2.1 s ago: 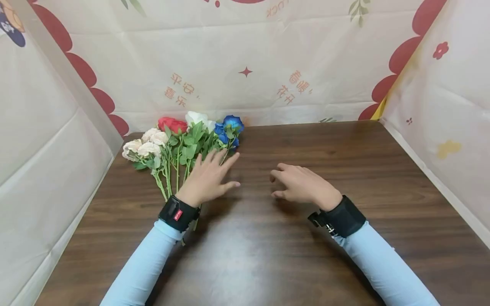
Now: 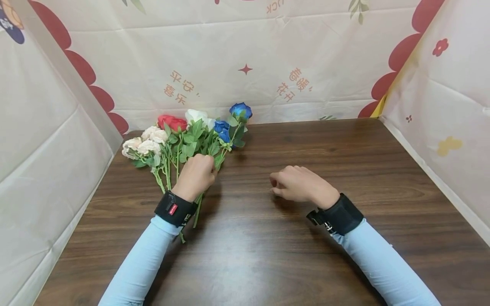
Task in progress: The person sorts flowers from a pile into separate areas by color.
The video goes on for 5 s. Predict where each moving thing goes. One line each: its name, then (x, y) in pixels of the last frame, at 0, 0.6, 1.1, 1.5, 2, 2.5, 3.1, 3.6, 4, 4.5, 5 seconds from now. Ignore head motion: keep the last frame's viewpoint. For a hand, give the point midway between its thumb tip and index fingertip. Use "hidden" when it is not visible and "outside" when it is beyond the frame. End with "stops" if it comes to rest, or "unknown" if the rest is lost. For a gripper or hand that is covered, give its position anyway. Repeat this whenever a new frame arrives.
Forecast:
dark blue rose with thin stem: (227, 148) (226, 137) (229, 139) (233, 141) (242, 145) (258, 151) (261, 153) (262, 154) (268, 152) (291, 153) (322, 149)
left hand: (216, 171) (222, 162) (230, 165) (237, 167) (247, 171) (262, 180) (265, 182) stops
right hand: (281, 190) (280, 189) (279, 189) (277, 187) (262, 176) (262, 171) (262, 176) (264, 175) (272, 172) (299, 166) (333, 162)

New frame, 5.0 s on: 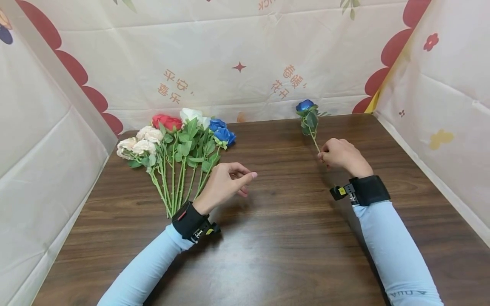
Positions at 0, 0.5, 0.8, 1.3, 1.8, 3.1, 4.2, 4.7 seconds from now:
dark blue rose with thin stem: (316, 145) (340, 145) (351, 145) (357, 148) stops
left hand: (262, 177) (262, 177) (263, 178) (264, 179) (264, 180) (259, 174) (214, 166) (214, 180)
right hand: (327, 158) (353, 156) (366, 156) (373, 159) (374, 159) unknown

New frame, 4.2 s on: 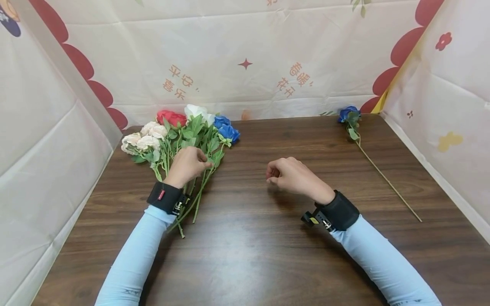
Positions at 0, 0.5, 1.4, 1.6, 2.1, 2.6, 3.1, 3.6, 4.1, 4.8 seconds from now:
blue rose with curved stem: (215, 158) (215, 159) (214, 153) (213, 152) (215, 148) (226, 151) (239, 153) (250, 157) (248, 152) (249, 151)
left hand: (218, 164) (218, 178) (215, 171) (215, 170) (219, 167) (233, 166) (248, 169) (260, 174) (260, 171) (260, 169)
right hand: (276, 180) (274, 182) (274, 183) (274, 184) (274, 181) (274, 182) (265, 182) (255, 182) (257, 188) (258, 188)

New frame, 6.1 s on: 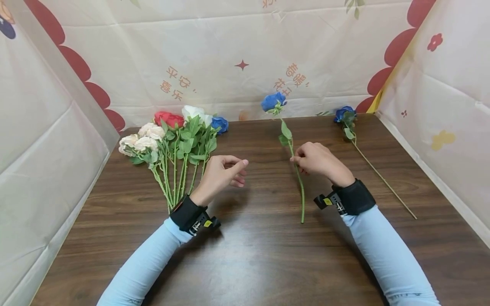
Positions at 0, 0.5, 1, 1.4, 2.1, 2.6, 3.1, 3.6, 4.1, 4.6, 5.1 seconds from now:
blue rose with curved stem: (290, 144) (320, 140) (337, 144) (342, 144) (346, 145) stops
left hand: (254, 164) (255, 165) (255, 167) (256, 168) (257, 169) (257, 169) (258, 170) (257, 170) (255, 168) (226, 157) (210, 173)
right hand: (302, 164) (334, 158) (352, 161) (358, 162) (365, 159) (364, 160) (365, 157) (327, 146) (282, 171) (277, 177) (276, 179)

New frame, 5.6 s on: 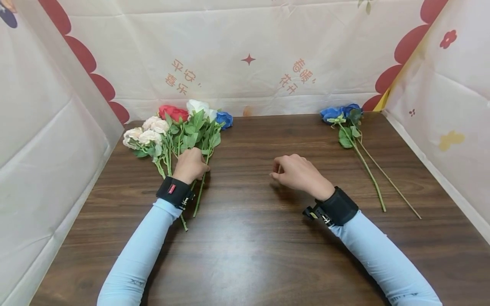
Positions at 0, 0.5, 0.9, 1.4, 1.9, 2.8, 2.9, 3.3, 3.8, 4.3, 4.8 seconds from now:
blue rose with leafy stem: (211, 144) (211, 144) (212, 142) (209, 135) (210, 133) (234, 144) (237, 146) (253, 148) (258, 143) stops
left hand: (213, 170) (209, 168) (208, 166) (210, 161) (212, 160) (236, 167) (239, 168) (253, 173) (262, 171) (265, 174) (265, 174)
right hand: (280, 176) (281, 175) (281, 175) (281, 176) (281, 176) (274, 178) (271, 178) (262, 173) (261, 170) (262, 173) (263, 174)

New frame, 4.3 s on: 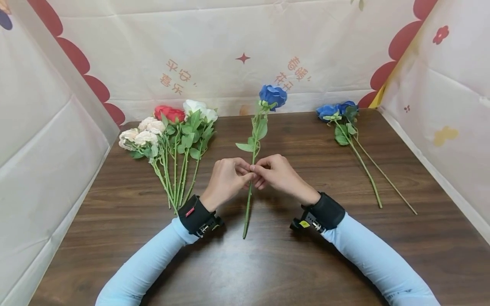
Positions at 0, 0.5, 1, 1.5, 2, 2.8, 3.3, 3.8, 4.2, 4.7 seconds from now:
blue rose with leafy stem: (255, 143) (254, 139) (259, 145) (281, 144) (305, 140) (324, 141) stops
right hand: (259, 172) (259, 173) (270, 170) (296, 163) (323, 156) (345, 155) (346, 158) (346, 157) (325, 147) (284, 163)

